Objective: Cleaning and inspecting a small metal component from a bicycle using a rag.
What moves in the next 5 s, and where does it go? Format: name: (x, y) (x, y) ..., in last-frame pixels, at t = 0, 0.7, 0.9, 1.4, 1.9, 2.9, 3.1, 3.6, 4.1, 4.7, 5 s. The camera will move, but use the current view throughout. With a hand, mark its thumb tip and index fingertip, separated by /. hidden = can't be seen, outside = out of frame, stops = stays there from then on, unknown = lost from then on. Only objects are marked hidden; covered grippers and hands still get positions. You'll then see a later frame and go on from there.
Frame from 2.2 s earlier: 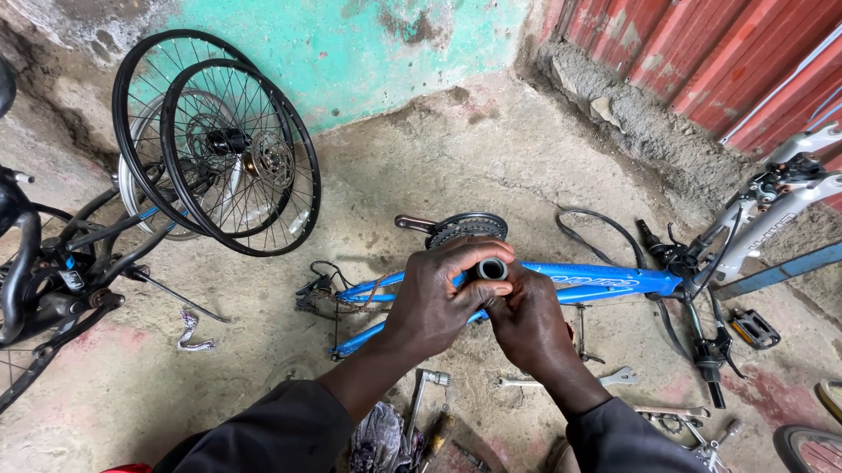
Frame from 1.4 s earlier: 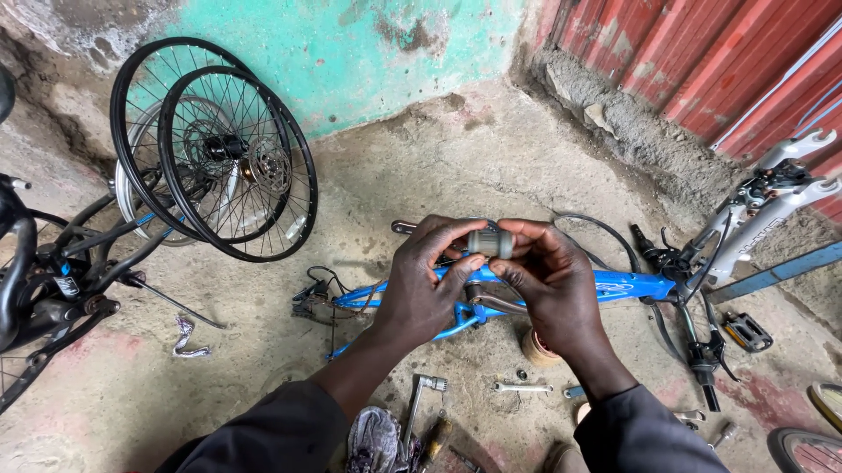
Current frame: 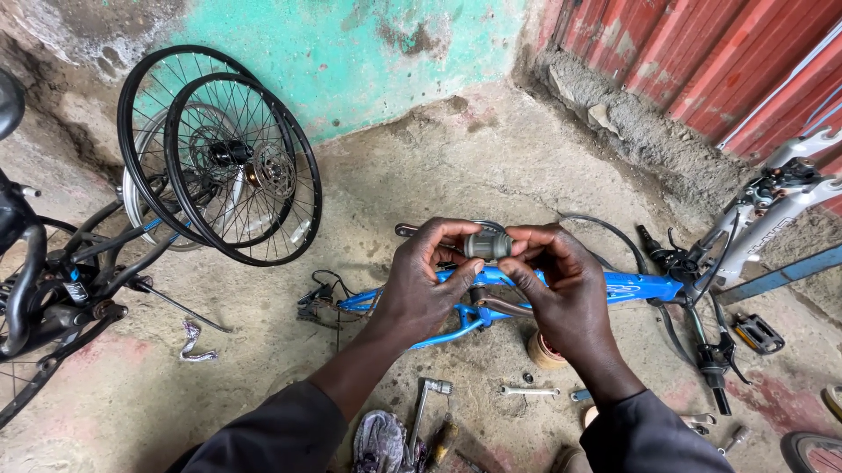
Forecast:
small cylindrical metal socket tool: (487, 244) (476, 245) (477, 246) (486, 261) (499, 255) (489, 254) hidden hidden hidden (396, 404) (396, 404)
purple and white patterned rag: (382, 443) (382, 443) (382, 443) (382, 443) (382, 443) (382, 443) (382, 443) (382, 443) (378, 441) outside outside
left hand: (480, 263)/(479, 227) (486, 258)/(478, 223) (464, 245)/(474, 216) (472, 258)/(474, 222) (477, 259)/(484, 228) (477, 274)/(477, 247) (475, 307)/(470, 281) (444, 333)/(429, 317) (426, 337)/(419, 321) (422, 321)/(408, 314) (432, 310)/(424, 308)
right hand: (499, 268)/(511, 232) (491, 272)/(487, 254) (494, 271)/(498, 250) (480, 295)/(488, 243) (487, 282)/(508, 259) (497, 274)/(506, 265) (489, 296)/(500, 286) (467, 426)/(472, 414) (403, 446)/(399, 445) (436, 425)/(438, 415) (550, 335)/(555, 328)

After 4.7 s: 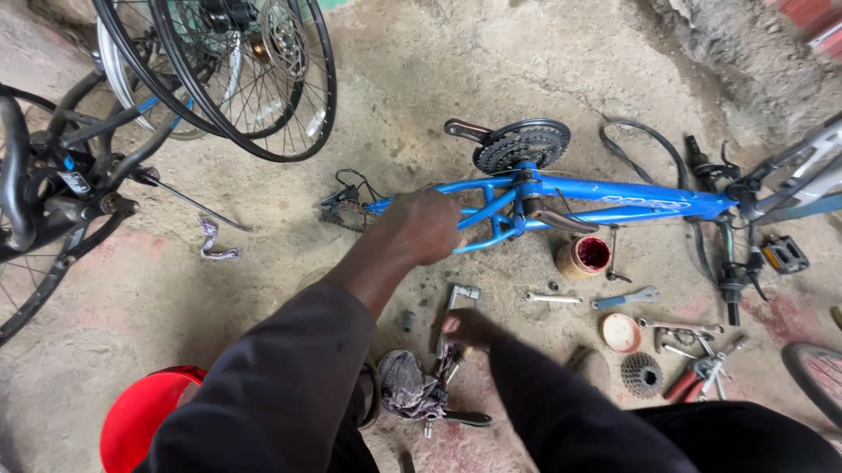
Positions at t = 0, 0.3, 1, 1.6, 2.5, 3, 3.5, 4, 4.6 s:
blue bicycle frame with silver fork: (553, 188) (553, 188) (536, 185) (538, 195) (543, 204) (539, 222) (569, 200) (577, 156) (528, 176)
left hand: (456, 240)/(438, 230) (464, 227)/(452, 223) (431, 197)/(431, 203) (443, 184)/(454, 189) (447, 192)/(449, 213) (457, 186)/(467, 203) (468, 171)/(473, 171) (456, 165)/(472, 168) (429, 203)/(440, 207)
right hand: (444, 334)/(445, 324) (572, 257)/(576, 250) (713, 204)/(706, 200) outside outside (839, 185)/outside outside outside (746, 274)/(768, 285)

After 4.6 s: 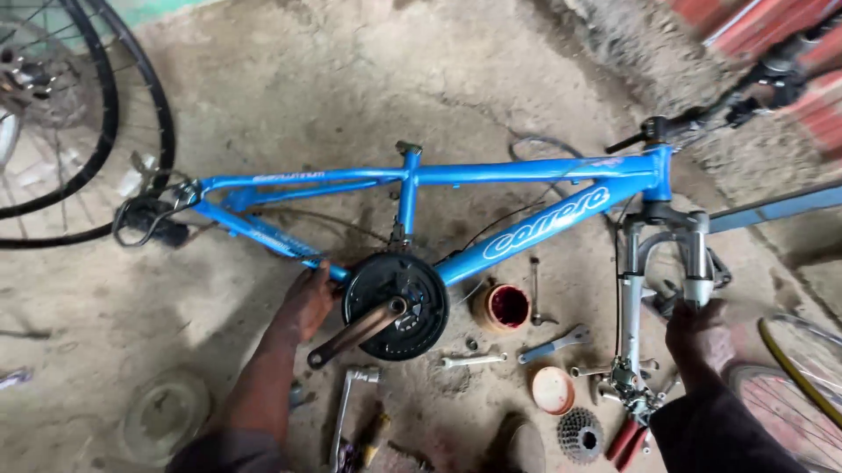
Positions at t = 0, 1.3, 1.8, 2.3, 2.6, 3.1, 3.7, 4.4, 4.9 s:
round cream jar lid: (553, 390) (544, 386) (543, 381) (511, 376) (536, 373) (566, 410) (567, 417) (568, 427) (568, 427)
open jar of red grease: (504, 307) (504, 307) (504, 307) (504, 307) (504, 307) (504, 307) (507, 300) (555, 377) (557, 379)
left hand: (324, 265)/(341, 265) (305, 280)/(293, 281) (475, 419)/(472, 413) (474, 414)/(469, 412) (472, 418)/(468, 417) (468, 415)/(464, 416) (467, 396)/(460, 396) (445, 389)/(442, 390) (417, 389)/(423, 390)
right hand: (686, 300)/(709, 310) (546, 381)/(546, 374) (534, 405)/(558, 354) (503, 397)/(520, 351) (521, 386)/(541, 350) (547, 405)/(582, 389) (492, 324)/(533, 281) (539, 346)/(572, 320) (503, 288)/(501, 281)

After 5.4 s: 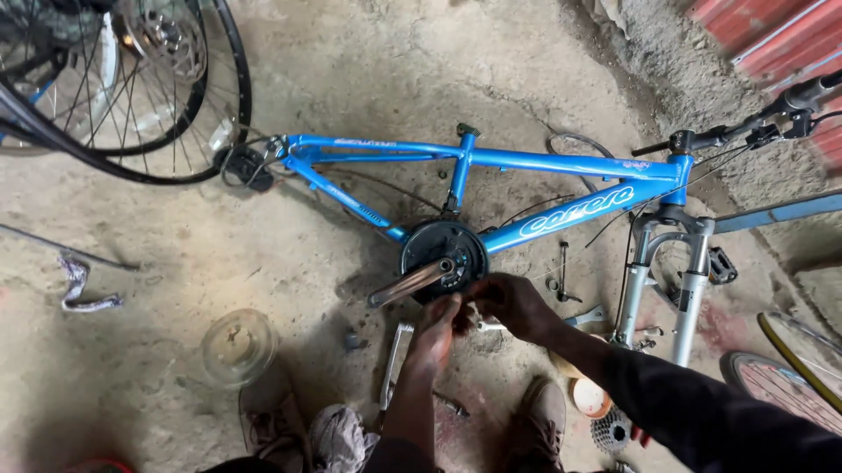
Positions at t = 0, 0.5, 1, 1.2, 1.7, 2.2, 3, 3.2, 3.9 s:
left hand: (454, 295)/(467, 302) (445, 311)/(452, 317) (464, 320)/(469, 328) (460, 327)/(461, 331) (441, 330)/(446, 334) (439, 332)/(444, 336) (428, 325)/(434, 324) (424, 327)/(431, 325) (422, 331)/(426, 329)
right hand: (477, 310)/(474, 299) (447, 325)/(449, 320) (497, 335)/(503, 329) (593, 352)/(603, 353) (601, 347)/(610, 347) (597, 355)/(604, 354) (478, 289)/(482, 280) (459, 284)/(462, 276) (451, 279)/(457, 273)

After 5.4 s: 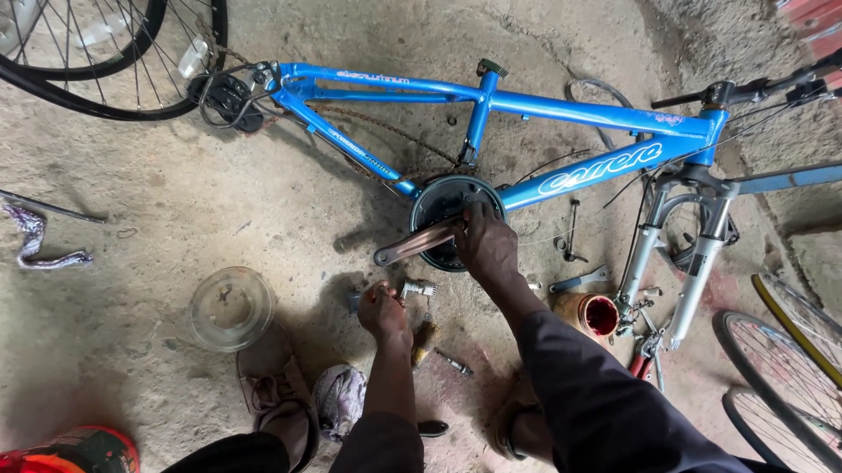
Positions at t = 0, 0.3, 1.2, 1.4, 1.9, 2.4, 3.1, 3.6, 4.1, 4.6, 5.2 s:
crank puller with black handle: (432, 428) (432, 428) (421, 381) (419, 372) (685, 282) outside (661, 461) (677, 447) (648, 413) (636, 388) (698, 390)
left hand: (377, 289)/(382, 283) (378, 288)/(381, 284) (439, 370)/(421, 388) (433, 325)/(419, 344) (632, 264)/(612, 235) (638, 313)/(594, 296) (619, 247)/(655, 273) (672, 249)/(637, 278) (637, 228)/(609, 263) (602, 203)/(589, 248) (639, 265)/(619, 236)
right hand: (452, 227)/(470, 220) (454, 223)/(468, 226) (641, 368)/(631, 315) (640, 321)/(629, 279) (696, 192)/(583, 234) (613, 397)/(610, 375) (689, 358)/(690, 298) (773, 325)/(663, 358) (773, 299)/(637, 346) (673, 315)/(659, 274) (710, 314)/(679, 295)

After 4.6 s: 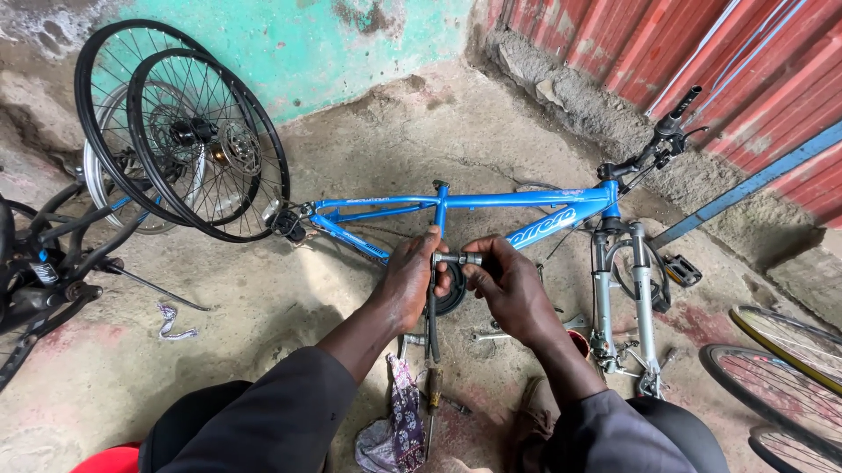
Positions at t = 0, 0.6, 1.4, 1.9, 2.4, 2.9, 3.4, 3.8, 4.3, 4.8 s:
crank puller with black handle: (437, 279) (451, 271) (466, 259) (469, 246) (460, 244) (460, 232) (461, 246) (463, 243) (479, 242) (482, 252)
left hand: (433, 228)/(444, 250) (452, 248)/(452, 242) (463, 268)/(466, 264) (454, 241)/(460, 229) (449, 217)/(462, 221) (433, 210)/(446, 209) (444, 220)/(456, 212) (477, 242)/(467, 219) (464, 238)/(470, 229) (473, 248)/(481, 228)
right hand: (466, 262)/(470, 253) (477, 258)/(470, 256) (494, 249)/(485, 245) (493, 249)/(484, 249) (475, 254)/(482, 241) (458, 262)/(455, 288) (453, 262)/(483, 236) (475, 254)/(474, 252) (484, 253)/(482, 254) (482, 255)/(484, 250)

